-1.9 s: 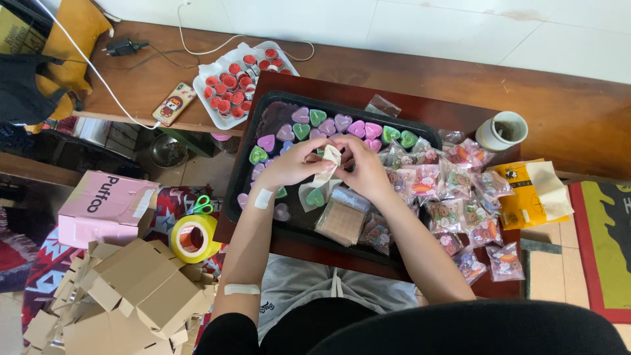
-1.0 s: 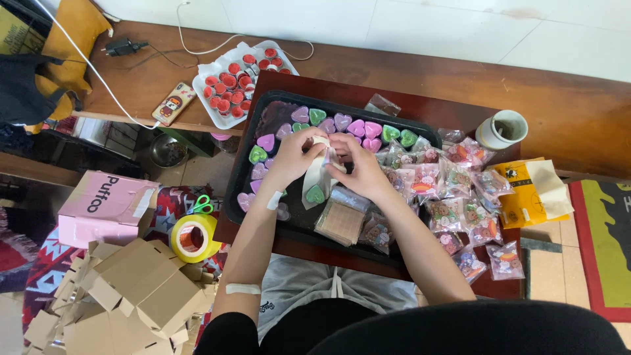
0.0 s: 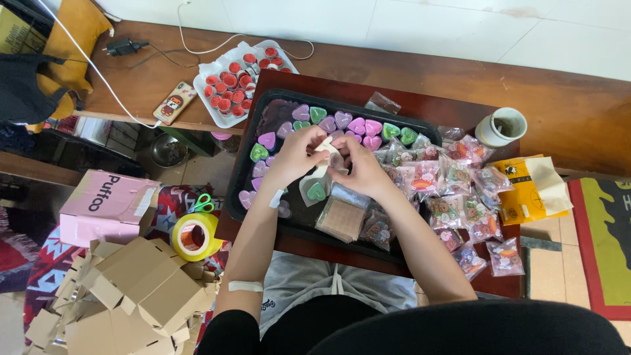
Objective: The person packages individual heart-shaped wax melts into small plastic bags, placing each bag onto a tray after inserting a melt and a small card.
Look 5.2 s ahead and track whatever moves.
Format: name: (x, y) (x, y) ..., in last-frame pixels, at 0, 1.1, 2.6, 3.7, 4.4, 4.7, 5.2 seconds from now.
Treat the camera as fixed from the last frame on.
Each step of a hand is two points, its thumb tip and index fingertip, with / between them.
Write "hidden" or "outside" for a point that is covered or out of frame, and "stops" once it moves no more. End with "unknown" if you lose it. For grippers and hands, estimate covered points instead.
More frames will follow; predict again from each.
purple heart-shaped wax melt: (336, 158) (351, 141) (345, 149) (345, 147) (345, 143) stops
small pink printed plastic bag: (343, 214) (343, 214) (326, 172) (323, 123) (324, 130) stops
left hand: (328, 154)/(324, 141) (308, 146)/(302, 126) (312, 169)/(310, 166) (319, 127)/(322, 117) (322, 133)/(325, 130) (324, 136)/(324, 133) (327, 142)/(333, 135)
right hand: (330, 172)/(333, 141) (347, 155)/(349, 132) (345, 218)/(343, 216) (341, 158)/(350, 131) (340, 157)/(364, 130) (341, 158)/(369, 120) (346, 153)/(361, 121)

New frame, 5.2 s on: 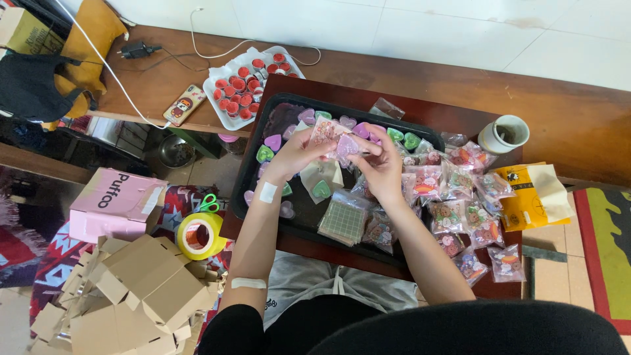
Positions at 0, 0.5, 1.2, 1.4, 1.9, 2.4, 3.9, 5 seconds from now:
purple heart-shaped wax melt: (347, 147) (346, 142) (345, 144) (345, 145) (345, 148) (337, 136) hidden hidden
small pink printed plastic bag: (328, 135) (330, 137) (332, 138) (335, 140) (336, 146) (336, 136) (355, 139) (352, 134)
left hand: (333, 146)/(338, 139) (334, 150)/(339, 141) (330, 141)/(338, 137) (331, 141)/(339, 143) (338, 152)/(342, 137) (337, 148)/(337, 134) (346, 156)/(350, 148) (344, 153)/(328, 101)
right hand: (351, 157)/(366, 126) (356, 153)/(372, 124) (356, 154)/(371, 134) (356, 154)/(370, 130) (357, 152)/(368, 136) (355, 154)/(355, 139) (378, 139)/(370, 141) (371, 142)/(373, 138)

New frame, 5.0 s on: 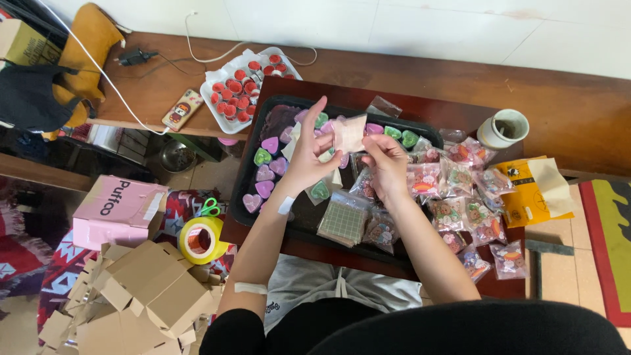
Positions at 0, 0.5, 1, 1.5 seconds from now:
left hand: (341, 153)/(323, 102) (339, 153)/(340, 135) (337, 155)/(343, 143) (339, 158)/(341, 138)
right hand: (368, 141)/(370, 137) (365, 147)/(371, 140) (366, 152)/(352, 141) (350, 156)/(353, 142)

